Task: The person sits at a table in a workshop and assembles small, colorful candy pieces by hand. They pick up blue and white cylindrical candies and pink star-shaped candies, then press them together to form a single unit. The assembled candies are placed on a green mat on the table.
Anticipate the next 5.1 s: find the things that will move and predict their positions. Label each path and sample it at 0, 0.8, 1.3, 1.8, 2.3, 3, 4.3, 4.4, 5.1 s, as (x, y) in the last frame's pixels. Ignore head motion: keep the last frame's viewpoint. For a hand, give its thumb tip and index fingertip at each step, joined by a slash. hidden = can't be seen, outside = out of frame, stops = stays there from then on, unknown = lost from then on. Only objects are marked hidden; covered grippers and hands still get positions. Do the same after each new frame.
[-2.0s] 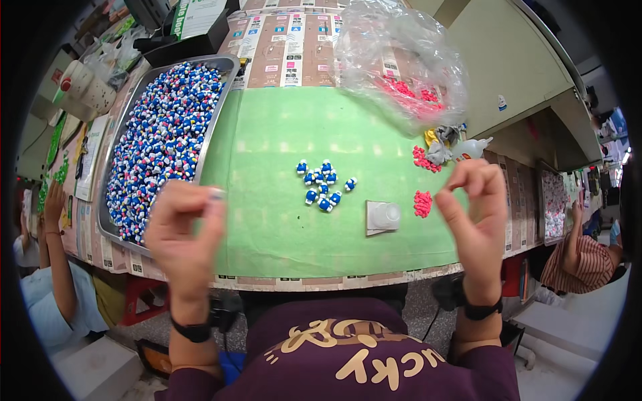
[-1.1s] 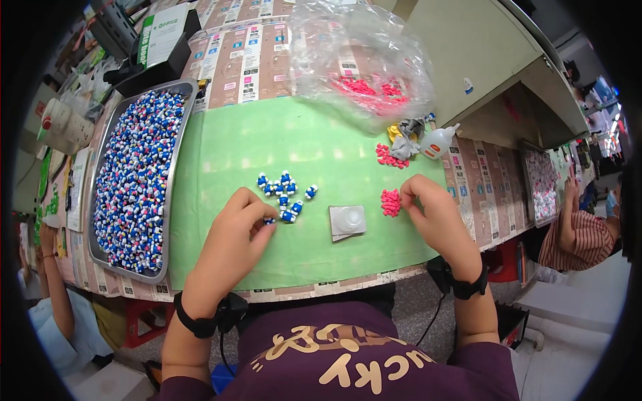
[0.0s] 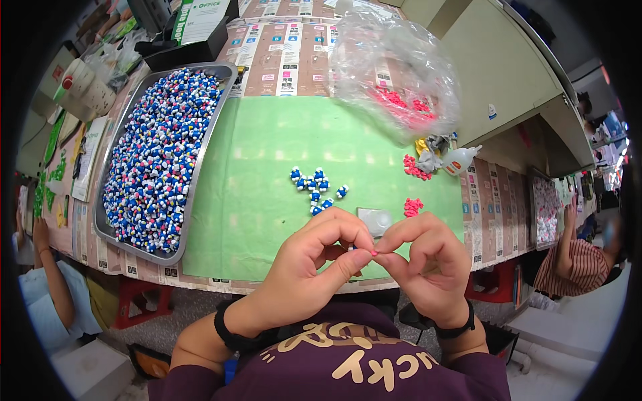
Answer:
blue and white candy: hidden (357, 227) (310, 224) (349, 225) (352, 250) hidden hidden hidden hidden
blue and white candy: (317, 211) (317, 211) (317, 211) (317, 211) (317, 211) hidden hidden hidden (338, 220)
small pink candy: (373, 254) hidden hidden (358, 235) (355, 254) hidden hidden hidden hidden
small pink candy: hidden hidden hidden hidden hidden hidden (370, 253) (372, 249) (378, 227)
left hand: (365, 257)/(370, 249) (354, 247)/(365, 234) (303, 237)/(310, 214) (341, 244)/(341, 217) (331, 254)/(334, 248) (311, 232)/(322, 222) (358, 256)/(365, 253) (344, 238)/(354, 229) (331, 237)/(330, 211)
right hand: (382, 257)/(405, 262) (391, 242)/(409, 239) (394, 210)/(406, 207) (367, 240)/(404, 241) (365, 249)/(400, 241) (436, 210)/(442, 209) (384, 255)/(402, 262) (408, 230)/(415, 228) (388, 225)/(412, 232)

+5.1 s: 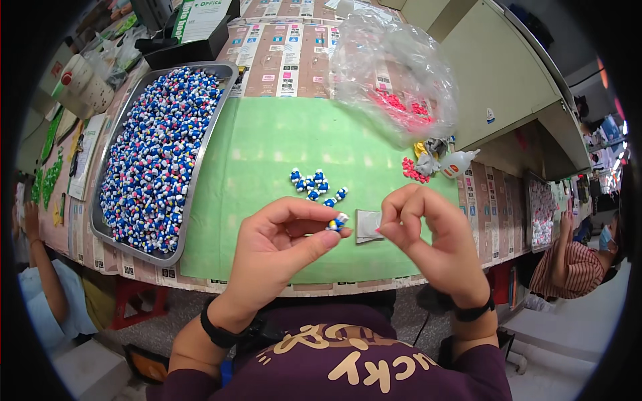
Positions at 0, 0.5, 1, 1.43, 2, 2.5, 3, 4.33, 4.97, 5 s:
blue and white candy: (338, 223) (367, 239) (158, 188) hidden hidden hidden hidden hidden hidden hidden
blue and white candy: (330, 203) (330, 203) (330, 203) hidden hidden hidden hidden (324, 230) (365, 241) (364, 242)
small pink candy: (378, 230) (370, 241) hidden hidden hidden hidden hidden hidden hidden hidden
small pink candy: hidden hidden hidden hidden hidden (366, 264) (368, 260) (385, 217) (366, 245) (366, 246)
left hand: (331, 239)/(330, 213) (357, 257)/(360, 242) (159, 194)/(151, 186) (328, 219)/(333, 202) (314, 224)/(322, 222) (359, 267)/(366, 261) (358, 267)/(358, 258) (320, 244)/(322, 220) (355, 260)/(359, 243) (354, 261)/(359, 245)
right hand: (388, 228)/(411, 234) (371, 247)/(399, 255) (439, 212)/(460, 208) (431, 229)/(432, 225) (419, 235)/(423, 232) (377, 272)/(388, 269) (377, 261)/(397, 259) (399, 221)/(408, 218) (371, 250)/(399, 258) (370, 251)/(398, 258)

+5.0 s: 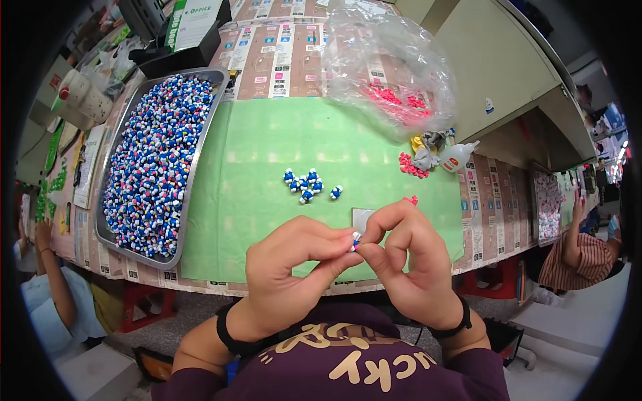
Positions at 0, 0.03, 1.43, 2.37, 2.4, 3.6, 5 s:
blue and white candy: (336, 192) (336, 192) (334, 203) hidden hidden (328, 224) hidden
small pink candy: hidden hidden hidden (365, 259) (366, 260) (371, 224) hidden
left hand: (348, 260)/(350, 243) (347, 261)/(350, 245) (329, 209)/(330, 201) (352, 270)/(358, 259) (353, 269)/(360, 260) (326, 241)/(325, 215) (222, 188)/(211, 179)
right hand: (363, 250)/(391, 258) (363, 251)/(391, 258) (423, 220)/(426, 217) (373, 263)/(400, 256) (374, 262)/(401, 254) (382, 223)/(403, 221) (431, 210)/(441, 209)

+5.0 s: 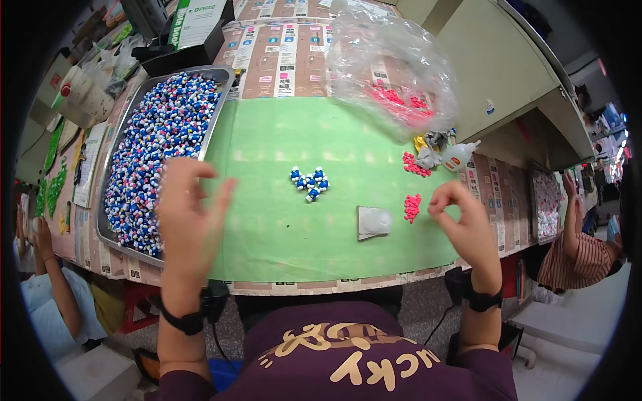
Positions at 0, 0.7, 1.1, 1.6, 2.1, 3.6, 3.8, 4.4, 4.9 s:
blue and white candy: (312, 194) (305, 209) hidden hidden hidden (359, 226) (361, 234) hidden hidden
small pink candy: hidden hidden (372, 250) hidden hidden (364, 230) (363, 238) hidden hidden
left hand: (227, 186)/(217, 177) (309, 218)/(312, 210) (362, 250)/(369, 246) (356, 241)/(364, 241) (360, 243)/(367, 246) (354, 245)/(354, 225) (350, 252)/(353, 237) (181, 182)/(171, 163) (285, 186)/(288, 170)
right hand: (434, 208)/(443, 207) (418, 226)/(421, 223) (383, 261)/(387, 257) (374, 261)/(383, 259) (374, 257)/(394, 263) (368, 234)/(394, 235) (365, 239)/(396, 232) (427, 200)/(436, 197) (415, 220)/(419, 217)

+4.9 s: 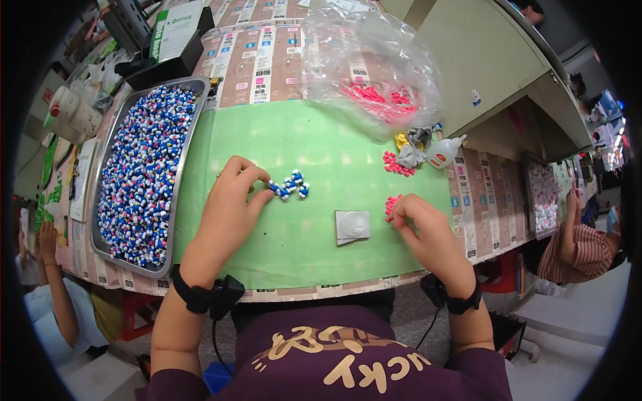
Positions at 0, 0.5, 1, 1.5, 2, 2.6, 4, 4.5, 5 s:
small pink candy: hidden hidden (344, 253) (347, 258) (354, 236) (361, 214) hidden hidden hidden
left hand: (264, 193)/(266, 177) (284, 203)/(283, 189) (329, 259)/(340, 250) (337, 263)/(341, 254) (332, 253)/(343, 239) (291, 244)/(291, 220) (162, 203)/(152, 193) (295, 210)/(300, 198) (293, 236)/(299, 226)
right hand: (400, 222)/(402, 218) (396, 224)/(397, 223) (367, 262)/(369, 262) (355, 259)/(379, 254) (386, 235)/(394, 233) (374, 209)/(374, 205) (413, 204)/(426, 199) (404, 221)/(406, 218) (398, 230)/(402, 229)

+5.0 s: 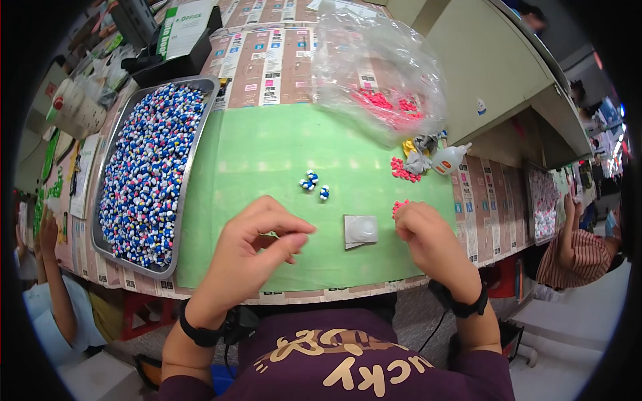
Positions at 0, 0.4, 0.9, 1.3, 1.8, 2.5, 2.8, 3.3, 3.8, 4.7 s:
blue and white candy: hidden hidden hidden (303, 237) (313, 237) (270, 247) hidden hidden hidden hidden
small pink candy: hidden (345, 266) (345, 256) (344, 248) (344, 239) hidden hidden hidden hidden hidden
small pink candy: hidden hidden hidden hidden hidden hidden hidden hidden (378, 250) (358, 250)
left hand: (301, 240)/(308, 230) (336, 260)/(342, 260) (338, 261)/(348, 255) (303, 246)/(308, 225) (314, 253)/(306, 230) (263, 254)/(256, 248) (143, 210)/(135, 202) (304, 193)/(298, 183) (335, 248)/(342, 240) (342, 249)/(354, 242)
right hand: (403, 234)/(407, 234) (350, 271)/(366, 275) (376, 271)/(383, 267) (391, 223)/(383, 223) (355, 238)/(373, 238) (356, 234)/(383, 222) (428, 208)/(438, 207) (409, 226)/(413, 222) (387, 252)/(397, 250) (370, 259)/(378, 260)

